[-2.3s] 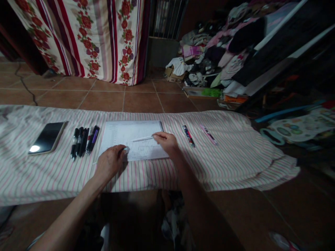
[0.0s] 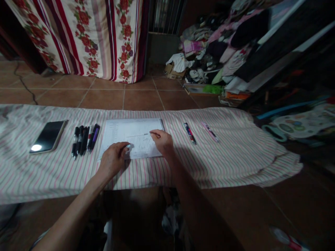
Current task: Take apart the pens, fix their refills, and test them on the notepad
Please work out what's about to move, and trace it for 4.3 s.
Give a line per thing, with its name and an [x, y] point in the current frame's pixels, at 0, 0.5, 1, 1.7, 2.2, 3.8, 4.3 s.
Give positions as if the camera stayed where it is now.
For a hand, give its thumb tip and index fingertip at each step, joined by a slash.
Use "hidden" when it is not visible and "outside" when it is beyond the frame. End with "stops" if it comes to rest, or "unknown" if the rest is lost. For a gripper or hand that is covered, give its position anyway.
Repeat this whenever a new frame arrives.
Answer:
clear pen barrel with green end: [114, 153] [117, 153] [128, 147] [130, 143] [124, 145] [114, 144] [112, 142]
left hand: [126, 148]/[129, 144] [131, 148]/[135, 145] [137, 145]/[136, 133] [136, 141]/[136, 139] [127, 142]/[129, 144] [119, 143]/[121, 142] [116, 143]/[120, 143]
right hand: [153, 134]/[149, 133] [155, 134]/[152, 132] [145, 144]/[143, 137] [144, 141]/[144, 139] [134, 144]/[135, 141] [157, 132]/[152, 130] [168, 128]/[164, 124]

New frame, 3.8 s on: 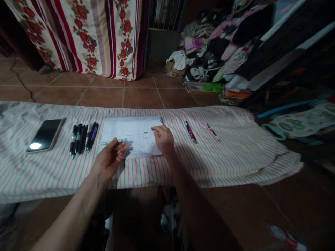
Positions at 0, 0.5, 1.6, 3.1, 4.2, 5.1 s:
white pen refill: [137, 134] [137, 134] [137, 134] [146, 133] [143, 136] [143, 136]
right hand: [156, 130]/[152, 128] [168, 127]/[164, 122] [146, 133]/[143, 131] [153, 131]/[151, 131] [152, 133]/[149, 134] [152, 133]/[150, 134]

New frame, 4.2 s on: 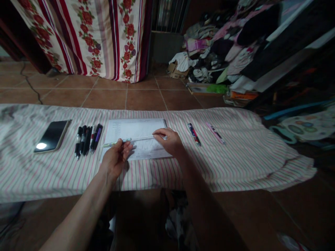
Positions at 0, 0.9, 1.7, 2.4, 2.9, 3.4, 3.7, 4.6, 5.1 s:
clear pen barrel with green end: [117, 143] [117, 143] [117, 143] [123, 143] [125, 144] [130, 143] [135, 145] [138, 146] [139, 146]
white pen refill: [147, 138] [146, 138] [144, 139] [142, 139] [140, 140] [139, 140] hidden hidden hidden
left hand: [122, 142]/[125, 142] [122, 142]/[125, 142] [123, 141]/[126, 142] [129, 141]/[131, 141] [132, 141]/[134, 141] [136, 141]/[139, 143] [137, 146]/[141, 146] [142, 152]/[142, 141] [143, 149]/[143, 144]
right hand: [155, 136]/[152, 136] [155, 136]/[153, 136] [153, 136]/[150, 137] [145, 138]/[143, 134] [139, 141]/[140, 134] [139, 140]/[138, 139] [141, 140]/[142, 140] [144, 139]/[142, 140] [144, 139]/[143, 141]

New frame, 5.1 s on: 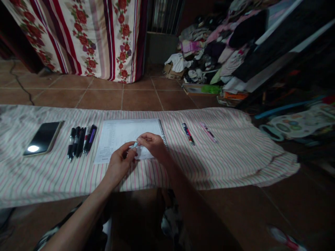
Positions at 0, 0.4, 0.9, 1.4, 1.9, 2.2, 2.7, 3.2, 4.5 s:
clear pen barrel with green end: [133, 146] [133, 147] [130, 148] [124, 148] [123, 148] [125, 150] [121, 149] [123, 149] [127, 150]
left hand: [138, 149]/[138, 144] [138, 148]/[137, 143] [135, 148]/[133, 149] [131, 147]/[129, 148] [130, 147]/[127, 148] [132, 149]/[130, 150] [128, 148]/[126, 150] [129, 148]/[128, 150] [132, 149]/[132, 149]
right hand: [138, 139]/[138, 141] [138, 139]/[138, 142] [135, 143]/[134, 146] [166, 133]/[163, 131] [160, 136]/[156, 134] [147, 138]/[144, 137] [144, 140]/[142, 141] [144, 137]/[144, 137] [141, 141]/[137, 141]

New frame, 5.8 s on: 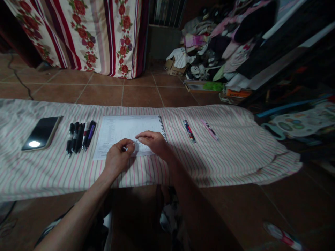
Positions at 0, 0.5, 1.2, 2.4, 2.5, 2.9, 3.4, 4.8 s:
left hand: [134, 146]/[134, 146] [134, 145]/[134, 146] [136, 143]/[135, 145] [136, 143]/[135, 144] [136, 143]/[135, 144] [136, 143]/[135, 144] [134, 142]/[133, 143] [140, 142]/[138, 143]
right hand: [139, 139]/[135, 139] [137, 141]/[136, 136] [136, 141]/[135, 136] [137, 139]/[134, 139] [137, 139]/[134, 139] [138, 139]/[135, 134] [168, 133]/[165, 129] [151, 129]/[149, 129]

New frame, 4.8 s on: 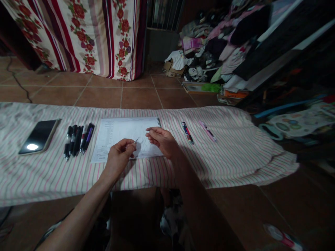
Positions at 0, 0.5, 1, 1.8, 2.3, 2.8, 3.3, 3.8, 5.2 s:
small silver pen tip cone: [148, 132] [147, 133] [143, 135] [141, 137] [141, 137] [140, 138] [139, 140] [138, 141] [137, 138]
right hand: [149, 131]/[147, 131] [148, 134]/[146, 131] [144, 136]/[144, 133] [142, 137]/[142, 135] [142, 138]/[142, 135] [141, 138]/[141, 136] [139, 140]/[139, 137] [139, 141]/[139, 139] [138, 142]/[137, 138]

